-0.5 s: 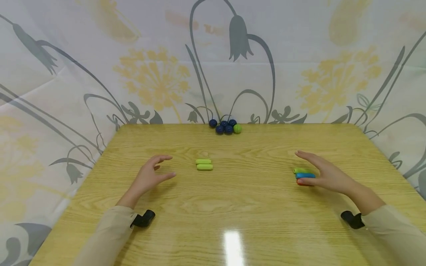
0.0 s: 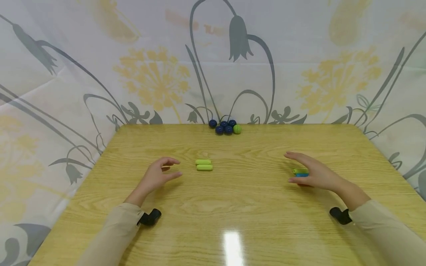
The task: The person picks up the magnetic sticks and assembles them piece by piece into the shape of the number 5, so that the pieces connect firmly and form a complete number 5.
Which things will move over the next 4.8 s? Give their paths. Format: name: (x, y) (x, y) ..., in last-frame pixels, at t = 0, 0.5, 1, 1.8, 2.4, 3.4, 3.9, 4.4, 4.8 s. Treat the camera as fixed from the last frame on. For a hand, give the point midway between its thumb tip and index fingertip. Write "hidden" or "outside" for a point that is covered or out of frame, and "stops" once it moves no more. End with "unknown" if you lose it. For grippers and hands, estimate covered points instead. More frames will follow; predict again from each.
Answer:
lime green magnetic stick: (204, 168) (204, 168) (204, 168) (204, 168) (206, 170) (225, 178) (229, 180) stops
left hand: (183, 168) (191, 168) (199, 167) (206, 167) (208, 170) (227, 177) (231, 179) stops
right hand: (287, 166) (280, 165) (275, 162) (266, 157) (259, 154) (252, 144) (246, 138) (244, 134) (243, 134)

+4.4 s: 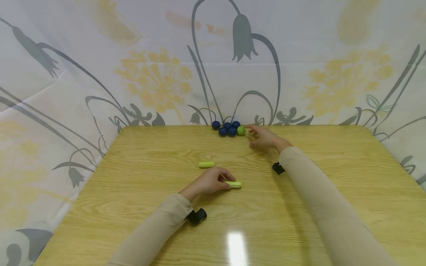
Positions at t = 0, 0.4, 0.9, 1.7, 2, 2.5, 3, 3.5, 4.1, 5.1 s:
lime green magnetic stick: (234, 185) (233, 185) (237, 182) (240, 174) (239, 171) (240, 168) (243, 169) stops
green magnetic ball: (241, 131) (242, 134) (244, 143) (252, 154) (254, 160) (259, 165) (259, 170) stops
left hand: (235, 183) (235, 184) (239, 180) (242, 173) (241, 170) (242, 167) (245, 167) (247, 168) (241, 158) (228, 134)
right hand: (248, 136) (247, 135) (247, 142) (254, 154) (256, 158) (260, 164) (260, 168) stops

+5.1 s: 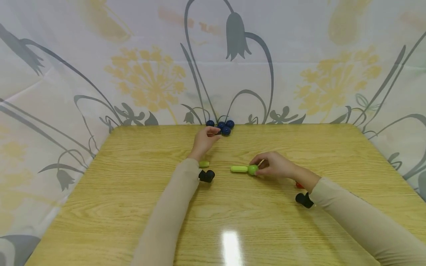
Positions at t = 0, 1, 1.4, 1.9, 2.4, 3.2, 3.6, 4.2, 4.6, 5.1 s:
dark blue magnetic ball: (217, 132) (218, 133) (218, 141) (219, 149) (221, 158) (225, 169) stops
left hand: (222, 133) (223, 131) (224, 140) (224, 147) (226, 157) (230, 169) (222, 162) (209, 162) (205, 164) (207, 167)

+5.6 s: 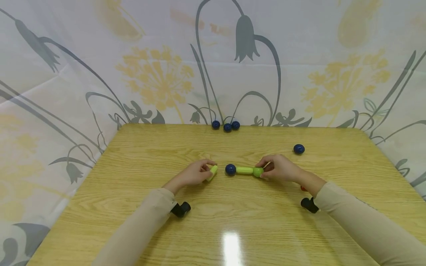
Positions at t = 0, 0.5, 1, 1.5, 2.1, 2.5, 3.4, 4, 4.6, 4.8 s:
lime green magnetic stick: (212, 173) (219, 179) (228, 182) stops
dark blue magnetic ball: (299, 149) (299, 149) (299, 149) (299, 149) (299, 149) (299, 149) (299, 149) (299, 149) (340, 130) (336, 136)
left hand: (217, 168) (223, 175) (230, 172) stops
right hand: (260, 172) (260, 172) (260, 172) (260, 172) (280, 164) (292, 163) (333, 146) (361, 130) (345, 141) (340, 147)

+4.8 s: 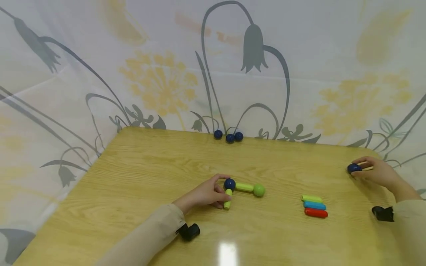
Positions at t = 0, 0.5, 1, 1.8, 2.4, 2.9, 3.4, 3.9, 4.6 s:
dark blue magnetic ball: (354, 169) (335, 189) (309, 193) (280, 197) (259, 204) (242, 216) (234, 215) (233, 213) (229, 212)
right hand: (351, 167) (336, 174) (316, 176) (285, 188) (263, 201) (247, 214) (238, 215) (237, 213) (245, 210)

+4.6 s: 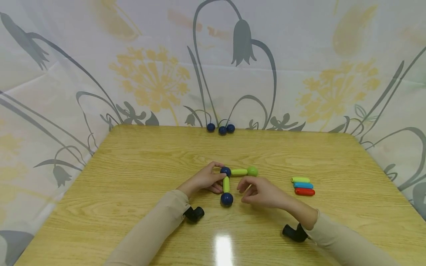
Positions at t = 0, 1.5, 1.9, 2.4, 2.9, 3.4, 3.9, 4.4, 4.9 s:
red magnetic stick: (305, 192) (305, 192) (305, 192) (304, 194) (299, 199) (286, 198) (272, 198) (259, 197) (245, 200)
right hand: (242, 195) (295, 191) (304, 192) (305, 194) (301, 199) (288, 197) (276, 197) (263, 196) (249, 200)

